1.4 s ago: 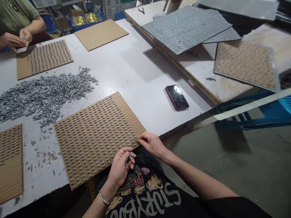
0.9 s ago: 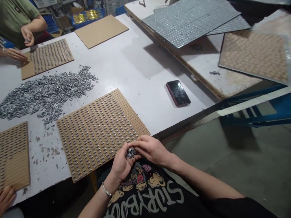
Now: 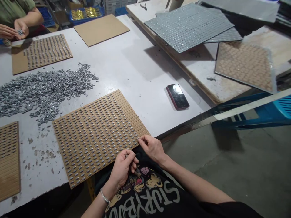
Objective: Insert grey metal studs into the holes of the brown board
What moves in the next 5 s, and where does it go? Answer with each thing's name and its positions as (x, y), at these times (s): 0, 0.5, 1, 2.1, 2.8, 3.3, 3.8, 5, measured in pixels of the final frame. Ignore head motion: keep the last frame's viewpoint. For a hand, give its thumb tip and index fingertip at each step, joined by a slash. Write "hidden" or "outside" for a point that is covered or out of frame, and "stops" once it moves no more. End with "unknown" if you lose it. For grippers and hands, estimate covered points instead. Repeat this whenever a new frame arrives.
handful of grey metal studs: (131, 160) (129, 148) (115, 118) (107, 101) (102, 105) (109, 104) (105, 106) (112, 107)
left hand: (134, 152)/(133, 157) (131, 145)/(130, 142) (118, 110)/(118, 111) (111, 96)/(109, 97) (102, 97)/(103, 99) (110, 96)/(109, 100) (105, 95)/(105, 101) (117, 100)/(114, 102)
right hand: (140, 140)/(141, 143) (140, 141)/(138, 141) (122, 104)/(123, 107) (111, 94)/(111, 97) (115, 94)/(114, 95) (113, 98)/(113, 101) (114, 96)/(116, 98) (117, 101)/(116, 102)

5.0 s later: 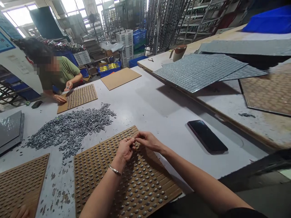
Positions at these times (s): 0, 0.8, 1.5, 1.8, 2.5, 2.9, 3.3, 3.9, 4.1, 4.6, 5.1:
handful of grey metal studs: (132, 145) (124, 146) (126, 147) (125, 149) (134, 150) (136, 153) (130, 152) (124, 147) (125, 148) (135, 151) (126, 149)
left hand: (136, 138)/(133, 139) (127, 139)/(126, 138) (128, 140)/(127, 141) (125, 139)/(125, 143) (136, 145)/(137, 142) (138, 146)/(136, 148) (132, 148)/(131, 145) (126, 141)/(125, 140) (127, 142)/(125, 141) (138, 143)/(138, 145) (126, 142)/(128, 142)
right hand: (136, 139)/(135, 140) (137, 133)/(137, 134) (137, 135)/(138, 138) (137, 135)/(138, 139) (137, 146)/(135, 147) (139, 146)/(141, 149) (142, 135)/(142, 136) (137, 138)/(137, 140) (138, 137)/(138, 137) (142, 141)/(141, 143) (141, 140)/(141, 142)

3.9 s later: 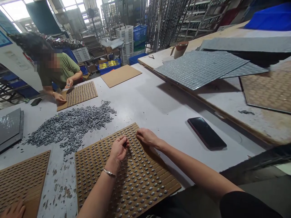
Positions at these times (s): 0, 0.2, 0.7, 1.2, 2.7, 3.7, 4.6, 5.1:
handful of grey metal studs: (125, 144) (125, 144) (136, 148) (126, 145) (141, 161) (135, 155) (129, 153) (131, 154)
left hand: (127, 138)/(126, 137) (128, 138)/(126, 137) (139, 139)/(138, 141) (126, 139)/(128, 139) (148, 156)/(143, 159) (139, 147)/(138, 147) (133, 148)/(131, 147) (134, 145)/(132, 147)
right hand: (137, 135)/(137, 137) (139, 134)/(138, 134) (142, 137)/(142, 140) (141, 137)/(141, 139) (146, 156)/(147, 157) (144, 143)/(143, 144) (146, 141)/(146, 142) (144, 142)/(144, 141)

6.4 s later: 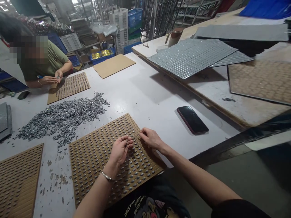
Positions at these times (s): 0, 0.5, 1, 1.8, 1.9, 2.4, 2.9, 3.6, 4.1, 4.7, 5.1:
handful of grey metal studs: (126, 145) (123, 146) (134, 149) (127, 145) (130, 146) (135, 153) (133, 153) (132, 151) (137, 155) (125, 152) (131, 154)
left hand: (129, 141)/(128, 138) (127, 139)/(126, 139) (137, 139)/(136, 143) (127, 138)/(130, 138) (129, 138)/(133, 138) (139, 144)/(137, 149) (137, 147)/(135, 146) (137, 145)/(134, 144) (142, 148)/(140, 151) (128, 145)/(128, 144) (127, 142)/(133, 144)
right hand: (140, 134)/(141, 137) (138, 132)/(138, 132) (139, 140)/(139, 143) (136, 136)/(135, 137) (136, 142)/(134, 143) (142, 145)/(141, 149) (143, 139)/(144, 142) (141, 140)/(141, 142) (141, 147)/(142, 150) (143, 140)/(143, 142) (144, 144)/(144, 146)

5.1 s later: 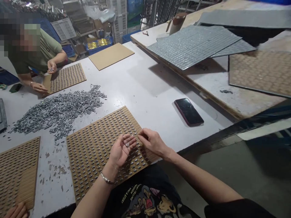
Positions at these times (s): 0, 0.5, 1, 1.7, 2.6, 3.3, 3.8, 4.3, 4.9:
handful of grey metal studs: (127, 145) (130, 149) (136, 156) (128, 158) (139, 155) (127, 154) (130, 151) (124, 142) hidden
left hand: (123, 134)/(129, 136) (125, 136)/(133, 139) (135, 147)/(140, 149) (129, 145)/(129, 150) (142, 146)/(140, 150) (131, 145)/(129, 146) (134, 143)/(132, 144) (130, 138)/(130, 138) (133, 131)/(135, 135)
right hand: (139, 135)/(139, 138) (135, 151)/(132, 151) (140, 161)/(142, 163) (140, 134)/(139, 137) (143, 147)/(142, 149) (142, 137)/(140, 139) (141, 137)/(142, 139) (141, 137)/(142, 136) (142, 128)/(142, 130)

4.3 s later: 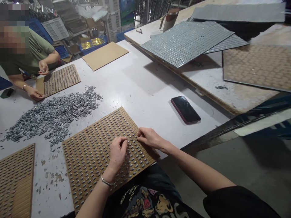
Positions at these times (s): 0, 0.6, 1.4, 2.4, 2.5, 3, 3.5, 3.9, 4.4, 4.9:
handful of grey metal studs: (122, 145) hidden hidden hidden hidden hidden (107, 127) (116, 155) (117, 169) (121, 171)
left hand: (127, 140)/(128, 140) (131, 133)/(133, 136) (91, 139)/(93, 139) (76, 144)/(80, 145) (76, 136)/(79, 136) (87, 113)/(87, 112) (107, 121)/(107, 120) (119, 143)/(120, 145) (118, 160)/(117, 156) (122, 162)/(121, 160)
right hand: (140, 138)/(140, 137) (140, 129)/(140, 131) (130, 120)/(130, 121) (90, 112)/(90, 111) (90, 110)/(90, 111) (87, 120)/(87, 120) (108, 124)/(106, 122) (147, 135)/(147, 137) (152, 138)/(148, 139) (144, 142)/(141, 142)

